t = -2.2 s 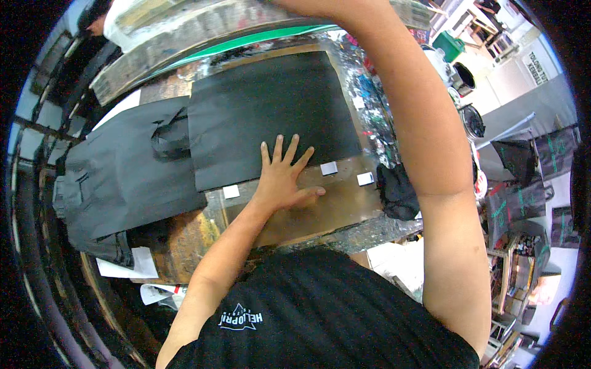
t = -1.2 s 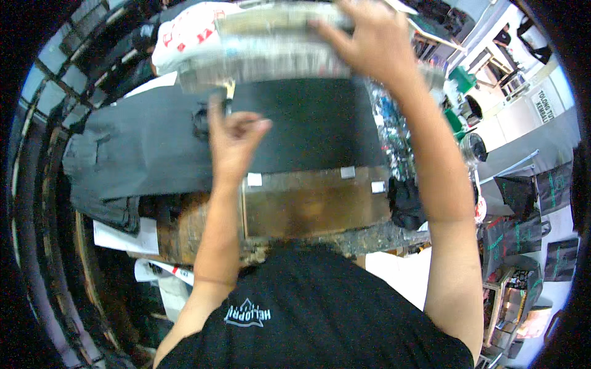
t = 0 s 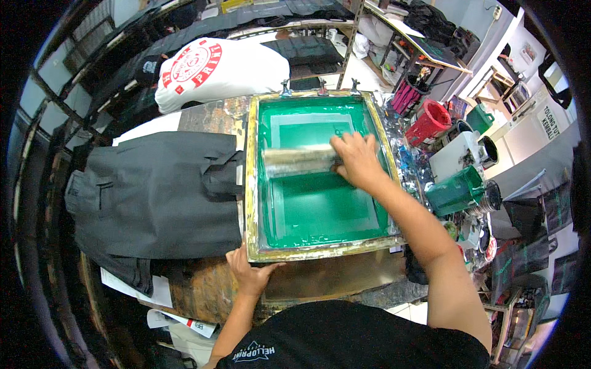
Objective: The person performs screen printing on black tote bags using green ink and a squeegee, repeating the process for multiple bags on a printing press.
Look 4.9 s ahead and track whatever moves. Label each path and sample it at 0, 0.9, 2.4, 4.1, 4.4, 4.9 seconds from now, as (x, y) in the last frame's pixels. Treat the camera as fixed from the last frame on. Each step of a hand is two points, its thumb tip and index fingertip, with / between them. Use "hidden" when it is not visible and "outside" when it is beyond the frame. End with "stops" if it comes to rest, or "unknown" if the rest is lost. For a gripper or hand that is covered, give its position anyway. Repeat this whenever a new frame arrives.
screen printing frame with green mesh: (319, 175) (323, 172) (323, 172) (318, 118) (326, 115) (321, 114)
wooden squeegee: (314, 159) (311, 101) (329, 229) (318, 74) (326, 70) (325, 68)
black tote bag: hidden hidden hidden (316, 191) (277, 189) (163, 184)
left hand: (285, 265)/(245, 233) (289, 224)/(255, 184) (324, 238)/(301, 230) (249, 194)/(252, 185) (178, 158)/(185, 149) (84, 184)/(78, 180)
right hand: (341, 167)/(336, 144) (323, 106)/(318, 92) (350, 228)/(345, 221) (353, 76)/(390, 72) (355, 69)/(390, 66) (358, 71)/(388, 63)

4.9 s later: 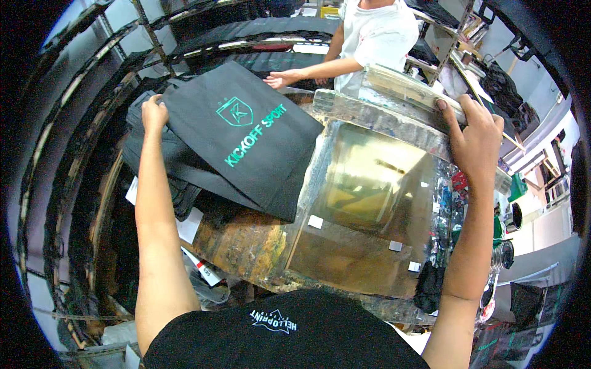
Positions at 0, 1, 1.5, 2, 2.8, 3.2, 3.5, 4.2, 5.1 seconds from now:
screen printing frame with green mesh: (402, 129) (412, 143) (415, 128) (421, 127) (392, 171) (377, 176) (376, 182) (376, 188) (384, 184)
wooden squeegee: (420, 95) (420, 112) (423, 98) (421, 98) (384, 189) (379, 199) (368, 215) (384, 124) (386, 121)
black tote bag: (245, 134) (296, 54) hidden hidden hidden hidden hidden hidden hidden
black tote bag: (171, 166) (295, 159) (355, 169) (371, 185) (303, 149) stops
left hand: (165, 101)/(160, 96) (315, 200)/(330, 176) (379, 240)/(383, 205) (399, 260)/(402, 221) (330, 211)/(317, 178) (322, 239)/(301, 198) (318, 244)/(300, 201) (314, 250)/(295, 214) (386, 124)/(370, 107)
right hand: (441, 104)/(459, 107) (432, 115)/(456, 122) (435, 91)/(454, 108) (442, 84)/(451, 100) (402, 203)/(419, 186) (395, 222)/(406, 199) (388, 232)/(394, 211) (397, 139)/(399, 117) (398, 128)/(397, 118)

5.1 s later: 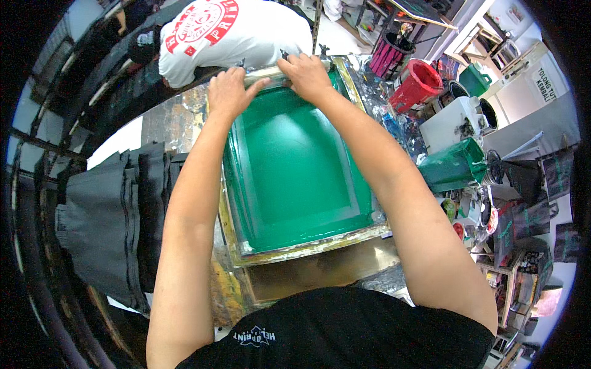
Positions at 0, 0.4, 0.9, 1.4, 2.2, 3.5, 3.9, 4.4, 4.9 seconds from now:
screen printing frame with green mesh: (297, 161) (297, 161) (297, 161) (297, 161) (317, 152) (266, 72) (252, 67) (284, 62) (287, 85)
wooden squeegee: (270, 76) (276, 103) (301, 207) (299, 226) (309, 232) (248, 26) (228, 12) (248, 12) (247, 50)
black tote bag: (180, 161) (180, 161) (180, 161) (180, 161) hidden (215, 168) (137, 184) (107, 131) (107, 131)
black tote bag: (97, 226) (97, 226) (97, 226) (97, 226) (97, 226) (97, 226) (97, 226) (98, 238) (92, 233)
left hand: (268, 82)/(241, 73) (276, 112)/(245, 111) (302, 215)/(269, 213) (278, 254)/(240, 227) (219, 254)/(190, 229) (101, 186)/(100, 166) (73, 213)/(62, 216) (133, 248)/(122, 247) (108, 246)/(106, 250)
right hand: (290, 75)/(282, 64) (302, 103)/(292, 93) (332, 200)/(325, 193) (324, 230)/(325, 212) (301, 249)/(329, 212) outside/(337, 11) outside outside (275, 40)/(352, 28)

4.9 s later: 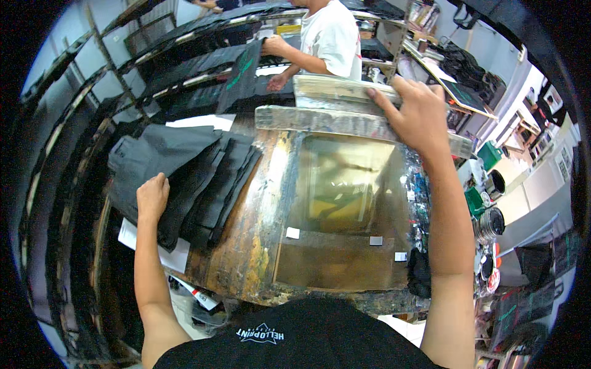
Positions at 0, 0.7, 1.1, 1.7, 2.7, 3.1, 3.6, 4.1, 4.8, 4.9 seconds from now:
screen printing frame with green mesh: (360, 125) (356, 123) (364, 113) (362, 116) (347, 181) (346, 184) (348, 192) (346, 191) (348, 186) (348, 186)
wooden squeegee: (356, 94) (358, 91) (353, 84) (346, 91) (350, 193) (340, 217) (343, 144) (342, 122) stops
black tote bag: (162, 166) (311, 176) (338, 181) (345, 189) (270, 168) stops
left hand: (171, 182)/(165, 185) (358, 201)/(358, 195) (353, 225)/(359, 210) (369, 235)/(376, 220) (302, 246)/(274, 213) (300, 252)/(273, 215) (301, 258)/(273, 219) (296, 256)/(273, 226) (341, 128)/(328, 113) (342, 126)/(327, 117)
right hand: (369, 93)/(398, 98) (367, 88)/(391, 89) (369, 67)/(386, 72) (368, 73)/(392, 89) (372, 211)/(376, 188) (366, 226)/(367, 205) (360, 154)/(359, 134) (354, 132)/(352, 114) (359, 129)/(356, 116) (361, 130)/(357, 117)

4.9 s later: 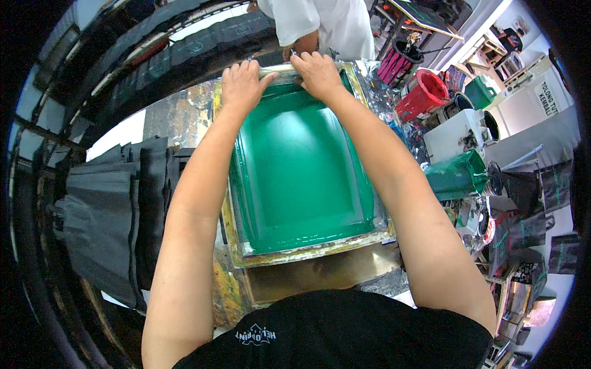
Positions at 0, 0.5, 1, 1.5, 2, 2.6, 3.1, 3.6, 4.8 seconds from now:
screen printing frame with green mesh: (300, 164) (300, 164) (300, 164) (300, 164) (314, 160) (289, 78) (283, 65) (289, 63) (296, 74)
wooden squeegee: (279, 74) (289, 131) (308, 225) (308, 232) (311, 237) (303, 62) (303, 19) (276, 26) (265, 48)
black tote bag: (185, 155) (185, 155) (185, 155) (185, 155) (185, 155) (303, 162) (280, 165) (147, 167) (88, 84)
left hand: (277, 79)/(253, 74) (288, 138)/(261, 135) (307, 232)/(278, 231) (262, 257)/(227, 236) (236, 255)/(202, 235) (241, 224)/(210, 204) (170, 182)/(168, 162) (69, 191)/(68, 179) (104, 232)/(100, 236)
right hand: (304, 77)/(295, 62) (318, 127)/(311, 119) (341, 218)/(334, 210) (316, 239)/(327, 220) (312, 249)/(334, 221) (318, 46)/(373, 52) (298, 8)/(361, 25) (307, 23)/(357, 5) (301, 41)/(369, 31)

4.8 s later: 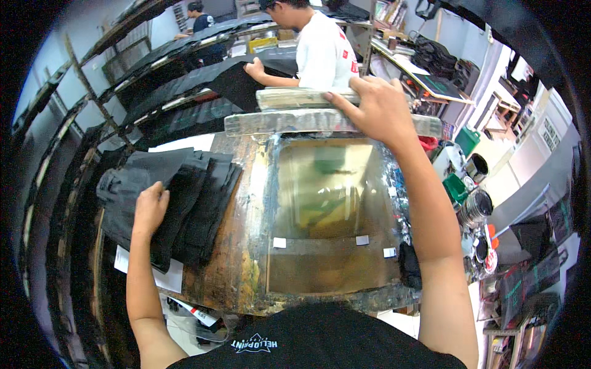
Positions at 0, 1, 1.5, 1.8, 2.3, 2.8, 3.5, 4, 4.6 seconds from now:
screen printing frame with green mesh: (331, 123) (324, 120) (325, 119) (318, 118) (328, 122) (326, 181) (327, 190) (329, 197) (330, 186)
wooden squeegee: (319, 99) (331, 98) (285, 92) (297, 124) (312, 166) (323, 195) (326, 207) (318, 141) (319, 132)
black tote bag: (148, 189) (302, 193) (323, 183) (324, 193) (326, 193) (249, 183) stops
left hand: (165, 193)/(159, 195) (349, 208)/(347, 192) (343, 221)/(338, 199) (349, 231)/(342, 209) (349, 225)/(332, 200) (284, 236)/(266, 214) (289, 261)/(258, 230) (289, 271)/(258, 238) (292, 210)/(272, 178)
right hand: (332, 96)/(361, 94) (323, 102)/(353, 97) (326, 80)/(360, 99) (321, 75)/(356, 87) (333, 88)/(364, 93) (348, 203)/(351, 182) (352, 214)/(348, 194) (337, 147)/(332, 128) (337, 135)/(334, 120)

